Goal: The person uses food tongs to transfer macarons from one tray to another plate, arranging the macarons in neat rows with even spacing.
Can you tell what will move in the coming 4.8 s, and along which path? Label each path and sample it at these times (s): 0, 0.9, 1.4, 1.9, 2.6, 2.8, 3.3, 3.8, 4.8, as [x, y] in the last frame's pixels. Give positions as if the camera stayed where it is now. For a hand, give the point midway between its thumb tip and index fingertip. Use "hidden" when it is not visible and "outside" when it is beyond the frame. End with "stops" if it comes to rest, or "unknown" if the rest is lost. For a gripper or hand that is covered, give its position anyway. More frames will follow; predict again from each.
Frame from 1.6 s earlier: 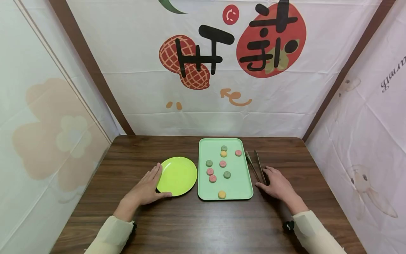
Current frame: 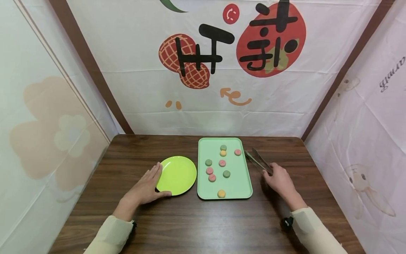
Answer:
metal food tongs: [259, 161] [255, 155] [248, 154] [243, 152] [237, 149] [236, 149] stops
right hand: [258, 169] [254, 162] [246, 161] [240, 159] [235, 154] [234, 154] stops

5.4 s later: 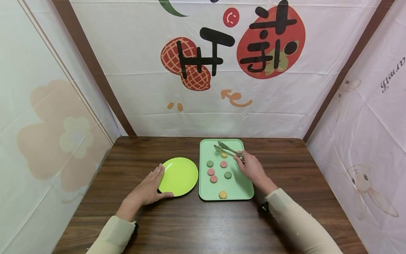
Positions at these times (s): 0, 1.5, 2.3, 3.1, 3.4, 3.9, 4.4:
metal food tongs: [229, 151] [212, 157] [203, 161] [192, 163] [188, 163] [185, 164] [183, 164]
green macaron: [219, 148] [201, 154] [192, 158] [181, 161] [177, 162] [175, 164] [173, 164]
right hand: [227, 155] [211, 164] [203, 166] [193, 168] [190, 169] [186, 168] [184, 169]

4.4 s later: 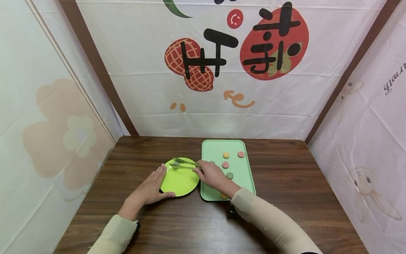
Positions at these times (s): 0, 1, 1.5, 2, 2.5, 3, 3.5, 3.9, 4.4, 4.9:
metal food tongs: [185, 164] [184, 165] [186, 163] [196, 160] [205, 158] [214, 157] [221, 156] [226, 156] [234, 156] [237, 157]
right hand: [186, 169] [185, 169] [187, 167] [196, 165] [206, 164] [214, 163] [221, 162] [225, 163] [232, 162] [236, 163]

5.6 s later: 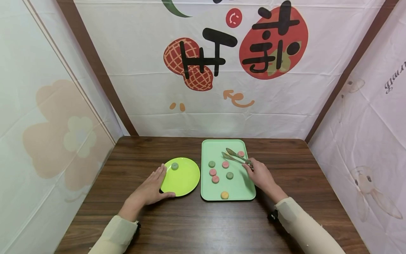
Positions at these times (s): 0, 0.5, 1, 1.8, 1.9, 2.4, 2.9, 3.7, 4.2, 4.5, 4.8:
metal food tongs: [237, 157] [237, 157] [237, 157] [236, 157] [235, 157] [233, 157] [230, 158] [225, 158] [221, 158] [218, 159] [215, 160]
yellow macaron: [226, 155] [227, 154] [227, 155] [226, 154] [225, 154] [223, 153] [220, 153] [215, 155] [211, 155] [207, 155] [204, 157]
right hand: [235, 164] [236, 163] [236, 163] [235, 164] [234, 164] [232, 163] [230, 165] [225, 166] [221, 165] [218, 165] [215, 167]

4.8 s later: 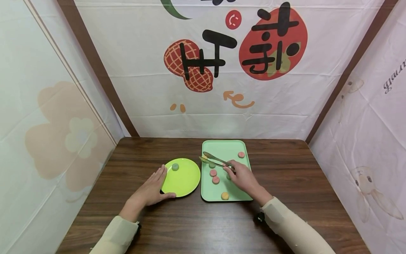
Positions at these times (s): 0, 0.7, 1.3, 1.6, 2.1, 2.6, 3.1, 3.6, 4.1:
metal food tongs: [215, 160] [209, 162] [203, 165] [200, 166] [197, 166] stops
yellow macaron: [204, 157] [198, 159] [193, 162] [189, 164] [186, 165] [184, 166] stops
right hand: [215, 167] [210, 168] [204, 171] [202, 173] [199, 173] [197, 173] stops

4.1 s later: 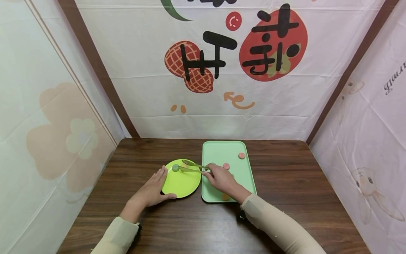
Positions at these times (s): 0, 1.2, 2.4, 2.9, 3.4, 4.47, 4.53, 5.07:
metal food tongs: [195, 167] [212, 158] [225, 160] [225, 165] stops
right hand: [196, 173] [213, 165] [226, 167] [226, 171] stops

